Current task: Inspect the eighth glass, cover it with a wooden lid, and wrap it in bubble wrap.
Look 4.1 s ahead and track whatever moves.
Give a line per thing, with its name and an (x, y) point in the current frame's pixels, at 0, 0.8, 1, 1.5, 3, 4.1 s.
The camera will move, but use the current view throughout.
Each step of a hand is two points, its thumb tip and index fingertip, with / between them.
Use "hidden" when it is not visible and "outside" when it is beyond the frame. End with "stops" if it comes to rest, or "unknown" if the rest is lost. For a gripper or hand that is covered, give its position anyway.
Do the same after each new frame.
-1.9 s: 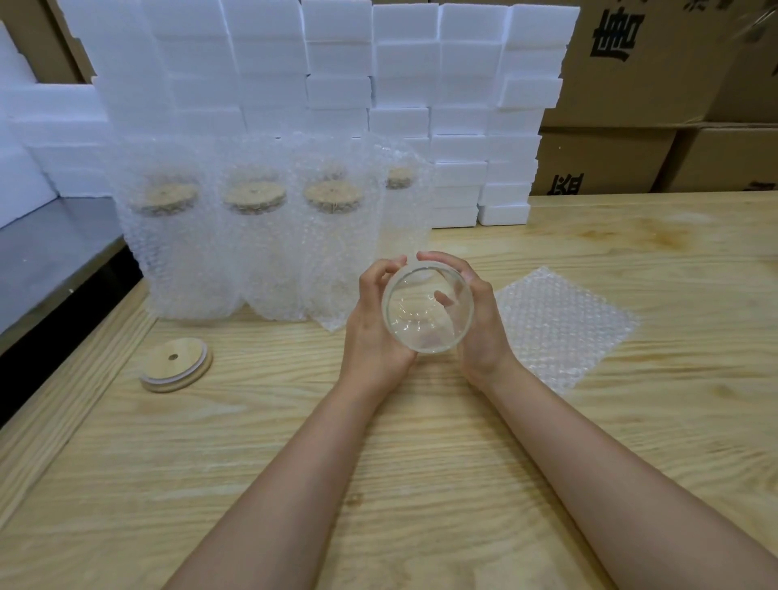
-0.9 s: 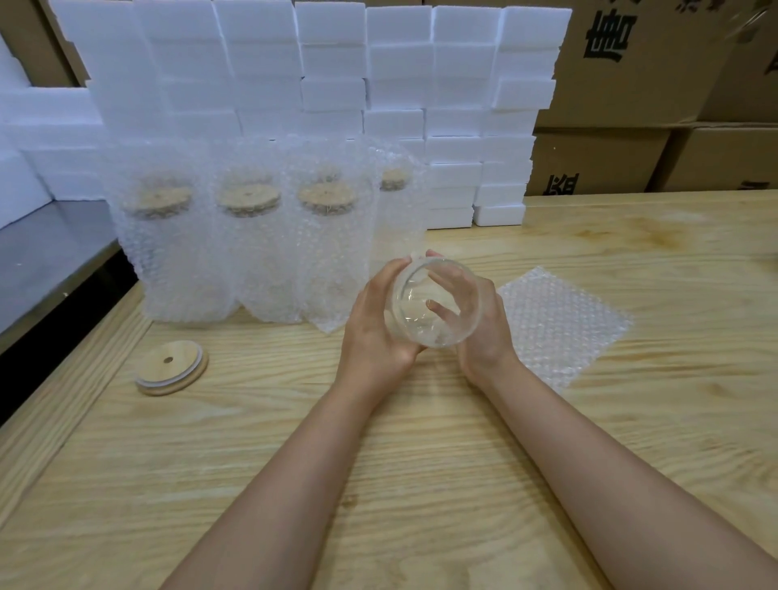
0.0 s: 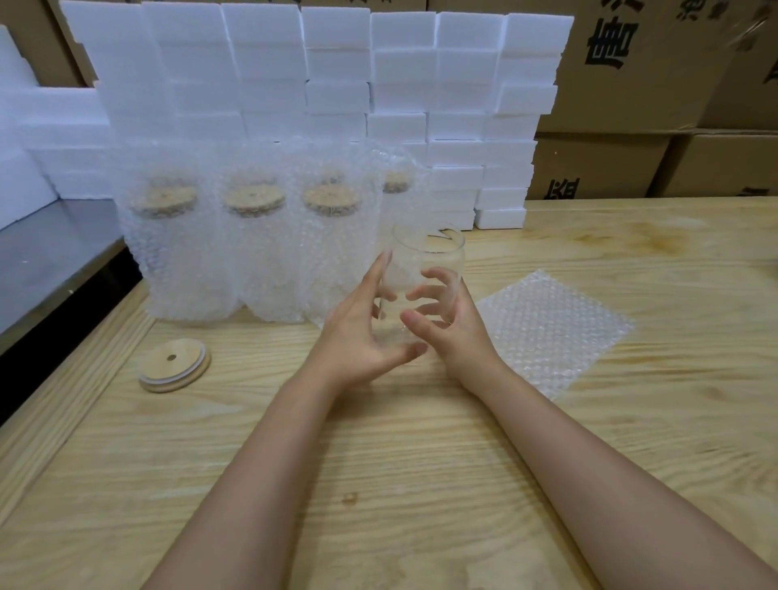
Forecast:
clear drinking glass: (421, 287) (414, 298) (415, 300) (416, 298) (394, 285) (392, 281)
round wooden lid: (180, 367) (187, 371) (247, 307) (396, 213) (393, 222) (393, 222)
bubble wrap bag: (547, 330) (547, 330) (547, 330) (547, 330) (537, 339) (504, 379)
left hand: (429, 341)/(391, 249) (223, 354)/(182, 338) (283, 289)/(263, 282) (429, 220)/(403, 202) (414, 305)/(352, 247) (461, 373)/(459, 376)
right hand: (396, 315)/(416, 272) (391, 317)/(410, 272) (390, 316)/(409, 274) (389, 314)/(407, 275) (445, 357)/(466, 339) (512, 309)/(500, 295)

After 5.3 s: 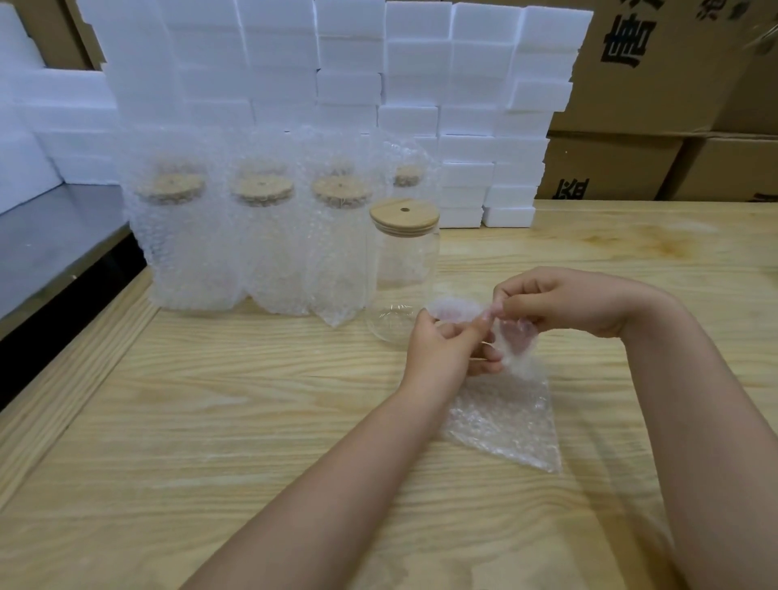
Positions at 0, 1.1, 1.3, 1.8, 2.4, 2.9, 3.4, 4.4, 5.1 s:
clear drinking glass: (401, 277) (401, 277) (401, 273) (473, 220) (511, 224) (470, 241) (475, 236) (431, 264) (452, 255)
round wooden lid: (405, 215) (405, 215) (406, 217) (536, 163) (554, 156) (497, 180) (512, 171) (449, 198) (478, 186)
bubble wrap bag: (498, 392) (485, 404) (478, 401) (475, 382) (450, 376) (369, 371) (370, 341) (414, 309) (436, 288)
left hand: (492, 314)/(464, 314) (465, 333)/(472, 310) (460, 338)/(467, 312) (454, 313)/(434, 309) (469, 301)/(435, 273) (484, 302)/(414, 241) (484, 313)/(415, 222) (468, 309)/(408, 250) (483, 330)/(415, 240)
right hand: (486, 311)/(503, 332) (363, 272)/(395, 182) (375, 268)/(404, 204) (482, 195)/(531, 156) (504, 197)/(548, 149) (450, 217)/(494, 172) (458, 202)/(512, 161) (405, 245)/(449, 184) (426, 226)/(478, 171)

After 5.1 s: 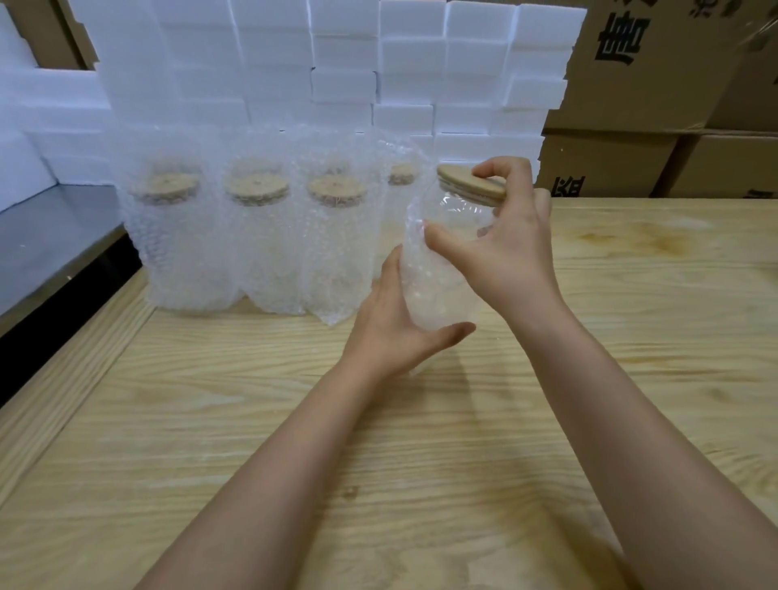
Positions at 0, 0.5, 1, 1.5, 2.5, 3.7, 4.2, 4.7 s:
clear drinking glass: (447, 253) (415, 262) (418, 285) (421, 267) (444, 309) (432, 279) (462, 293) (415, 251)
round wooden lid: (472, 184) (413, 197) (426, 215) (426, 202) (441, 240) (437, 212) (479, 224) (423, 193)
bubble wrap bag: (432, 286) (416, 287) (420, 291) (429, 259) (446, 303) (433, 267) (458, 287) (417, 240)
left hand: (478, 327)/(410, 238) (438, 306)/(412, 255) (417, 336)/(420, 268) (456, 304)/(384, 223) (434, 228)/(433, 227) (447, 307)/(414, 252) (427, 335)/(395, 295) (501, 469)/(465, 470)
right hand: (421, 224)/(471, 169) (445, 193)/(435, 177) (485, 209)/(493, 198) (497, 199)/(487, 217) (431, 286)/(416, 246) (421, 276)/(441, 214) (432, 279)/(494, 230) (382, 236)/(449, 210)

